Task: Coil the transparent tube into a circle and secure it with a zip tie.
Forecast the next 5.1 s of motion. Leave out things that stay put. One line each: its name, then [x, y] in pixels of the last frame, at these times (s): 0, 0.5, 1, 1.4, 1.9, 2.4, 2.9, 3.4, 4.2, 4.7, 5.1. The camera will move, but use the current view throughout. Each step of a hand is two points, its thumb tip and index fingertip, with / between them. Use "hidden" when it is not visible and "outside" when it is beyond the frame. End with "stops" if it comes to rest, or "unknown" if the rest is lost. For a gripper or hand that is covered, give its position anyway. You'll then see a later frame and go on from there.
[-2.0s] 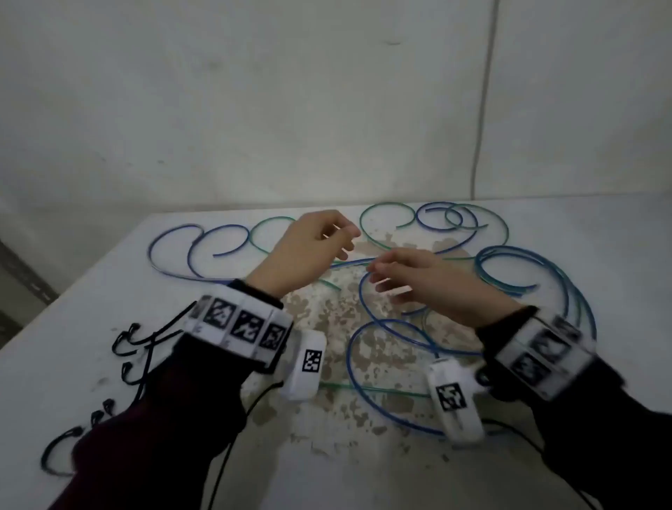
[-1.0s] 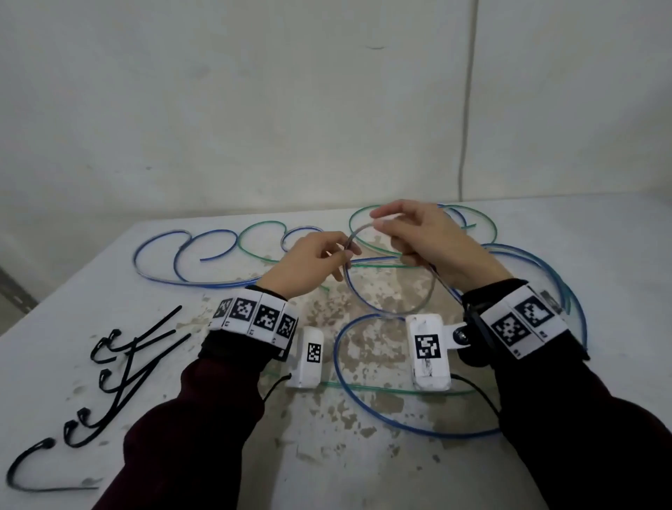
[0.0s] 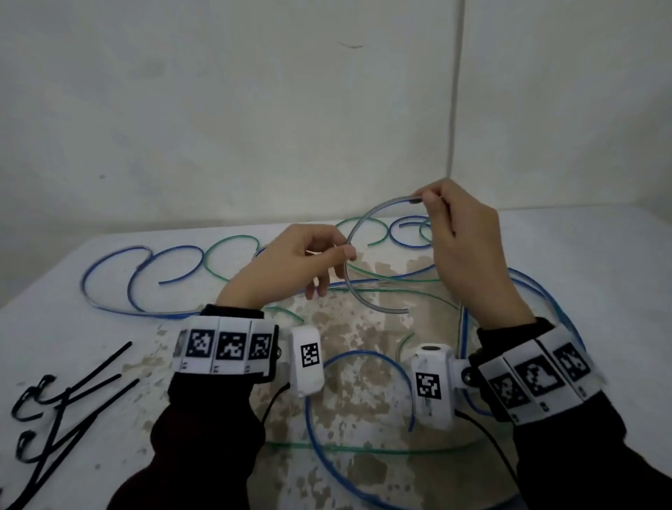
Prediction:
transparent tube: [404, 200] [402, 198] [468, 64] [449, 335] [430, 334] [389, 277] [380, 298] [366, 285] [374, 296] [355, 275] [353, 268]
left hand: [351, 248]/[350, 263] [280, 188]/[274, 202] [290, 133]/[278, 150] [338, 245]/[328, 255] [325, 258]/[327, 270] [337, 223]/[340, 231] [342, 227]/[343, 256] [332, 220]/[325, 253] [348, 236]/[349, 269] [322, 219]/[321, 251] [320, 218]/[320, 244]
right hand: [432, 188]/[413, 200] [402, 254]/[397, 250] [485, 93]/[466, 95] [395, 237]/[394, 240] [410, 221]/[386, 237] [381, 198]/[368, 211] [344, 227]/[345, 238] [348, 230]/[336, 259] [349, 228]/[341, 259] [351, 217]/[342, 241] [352, 215]/[338, 242]

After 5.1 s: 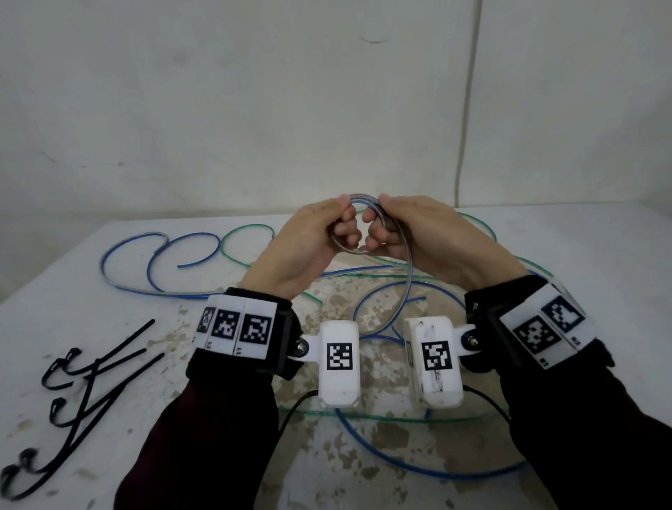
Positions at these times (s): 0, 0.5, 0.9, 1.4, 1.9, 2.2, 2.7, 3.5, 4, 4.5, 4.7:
transparent tube: [382, 242] [396, 268] [377, 243] [373, 239] [368, 229] [366, 232] [361, 228] [365, 231] [363, 226] [365, 234] [359, 222]
left hand: [348, 198]/[350, 220] [375, 222]/[386, 242] [359, 201]/[364, 225] [346, 192]/[349, 219] [343, 183]/[348, 210] [344, 191]/[347, 214] [341, 187]/[341, 215] [352, 187]/[351, 221] [350, 185]/[355, 217] [355, 193]/[359, 231] [340, 181]/[340, 217]
right hand: [378, 195]/[367, 219] [380, 205]/[391, 234] [374, 196]/[374, 225] [374, 190]/[366, 221] [381, 184]/[363, 211] [376, 188]/[366, 218] [363, 201]/[349, 217] [372, 190]/[372, 218] [377, 186]/[373, 214] [374, 196]/[372, 225] [374, 187]/[357, 217]

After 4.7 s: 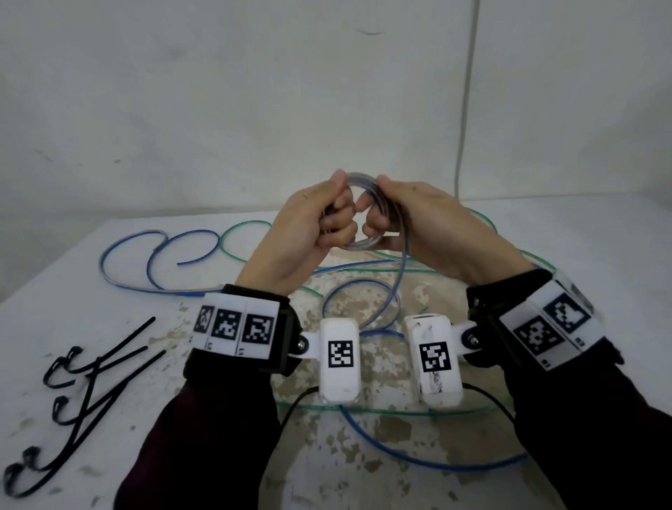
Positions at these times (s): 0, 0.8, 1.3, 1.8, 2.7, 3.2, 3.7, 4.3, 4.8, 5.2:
transparent tube: [359, 216] [374, 226] [368, 231] [361, 211] [367, 212] [379, 209] [380, 254] [365, 209] [370, 210] [362, 202]
left hand: [339, 174]/[339, 210] [351, 202]/[369, 217] [354, 193]/[360, 215] [337, 172]/[347, 201] [345, 177]/[355, 203] [360, 215]/[378, 208] [368, 210]/[373, 242] [339, 171]/[349, 198] [349, 172]/[360, 206] [335, 165]/[350, 194]
right hand: [374, 179]/[357, 210] [377, 183]/[376, 213] [378, 187]/[370, 219] [380, 176]/[362, 204] [381, 175]/[363, 198] [396, 166]/[386, 194] [373, 201]/[376, 218] [386, 177]/[372, 204] [387, 171]/[379, 204] [388, 166]/[365, 197]

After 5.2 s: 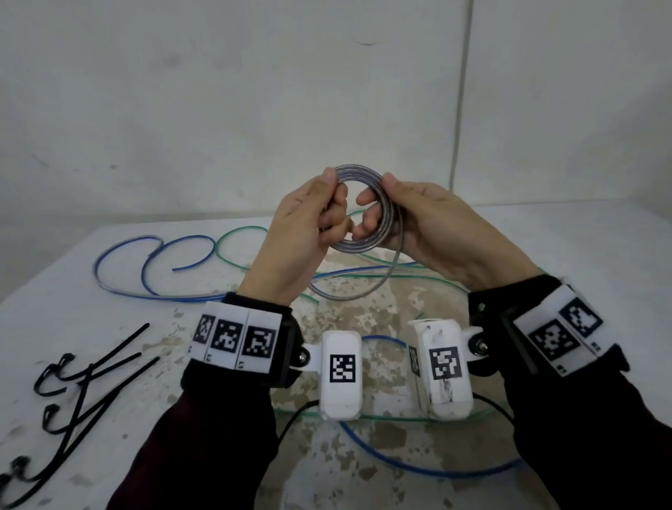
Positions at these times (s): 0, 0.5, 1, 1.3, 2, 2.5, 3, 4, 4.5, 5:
transparent tube: [357, 209] [370, 244] [373, 218] [366, 235] [370, 220] [373, 242] [360, 206] [349, 216] [329, 237] [225, 311]
left hand: [330, 173]/[344, 201] [353, 201]/[362, 227] [346, 188]/[359, 213] [347, 194]/[346, 222] [344, 187]/[350, 216] [357, 202]/[359, 231] [328, 173]/[340, 201] [324, 176]/[334, 203] [308, 189]/[320, 224] [123, 329]/[110, 352]
right hand: [383, 174]/[360, 204] [377, 193]/[376, 217] [387, 176]/[381, 205] [378, 188]/[368, 212] [388, 178]/[365, 209] [377, 191]/[369, 223] [389, 174]/[367, 198] [377, 187]/[359, 215] [358, 202]/[341, 233] [245, 258]/[234, 292]

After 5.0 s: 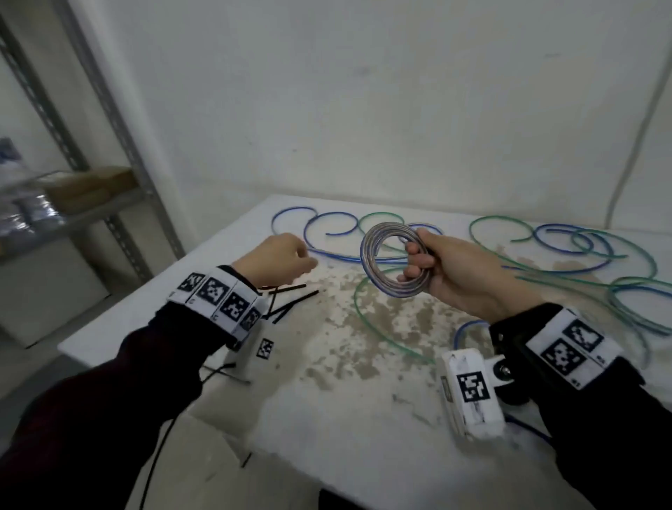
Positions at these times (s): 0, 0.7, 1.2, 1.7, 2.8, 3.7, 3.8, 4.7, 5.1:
transparent tube: [395, 260] [338, 278] [350, 279] [423, 261] [526, 242] [500, 222] [500, 224] [497, 231] [503, 239]
black zip tie: [277, 291] [288, 284] [290, 240] [396, 202] [525, 207] [515, 209] [519, 214] [524, 220] [537, 210]
left hand: [316, 259]/[305, 272] [270, 276]/[271, 277] [270, 245]/[277, 248] [394, 199]/[386, 189] [537, 194]/[543, 203] [499, 178]/[516, 173] [500, 179]/[517, 174] [512, 183]/[528, 182] [526, 192]/[539, 195]
right hand: [416, 225]/[409, 246] [358, 245]/[347, 264] [368, 245]/[359, 264] [436, 217]/[435, 244] [543, 194]/[536, 228] [534, 181]/[530, 209] [528, 190]/[529, 214] [528, 196]/[516, 223] [545, 177]/[542, 201]

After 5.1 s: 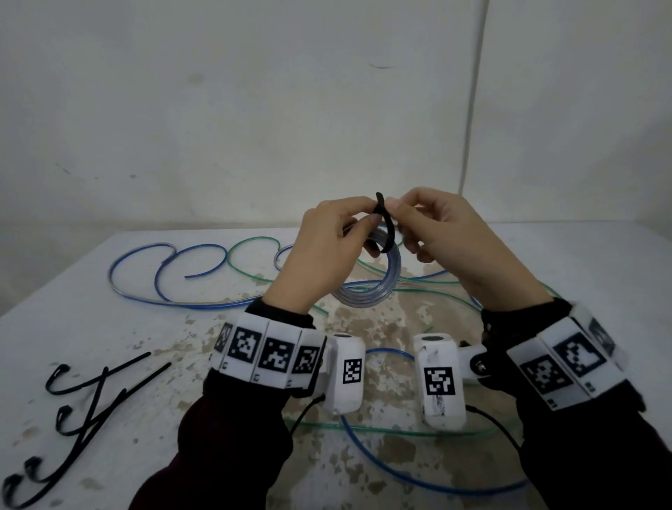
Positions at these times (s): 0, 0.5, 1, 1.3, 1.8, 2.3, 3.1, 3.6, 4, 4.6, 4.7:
transparent tube: [362, 267] [398, 286] [387, 277] [387, 279] [387, 281] [396, 272] [396, 267] [391, 239] [503, 269] [653, 317] [645, 318]
black zip tie: [388, 231] [427, 220] [409, 208] [411, 204] [413, 202] [415, 193] [423, 187] [396, 168] [499, 210] [649, 271] [640, 275]
left hand: [374, 213]/[388, 215] [407, 229]/[421, 246] [391, 218]/[398, 229] [391, 217]/[388, 237] [413, 215]/[401, 247] [396, 216]/[420, 228] [415, 202]/[424, 224] [390, 182]/[406, 198] [425, 237]/[439, 240] [410, 293]/[421, 296] [407, 294]/[419, 298]
right hand: [387, 197]/[389, 223] [444, 168]/[449, 179] [401, 201]/[416, 209] [401, 197]/[416, 204] [408, 197]/[419, 204] [416, 181]/[425, 187] [418, 178]/[425, 183] [419, 197]/[404, 222] [500, 245]/[489, 264] [623, 293]/[637, 318] [624, 293]/[636, 318]

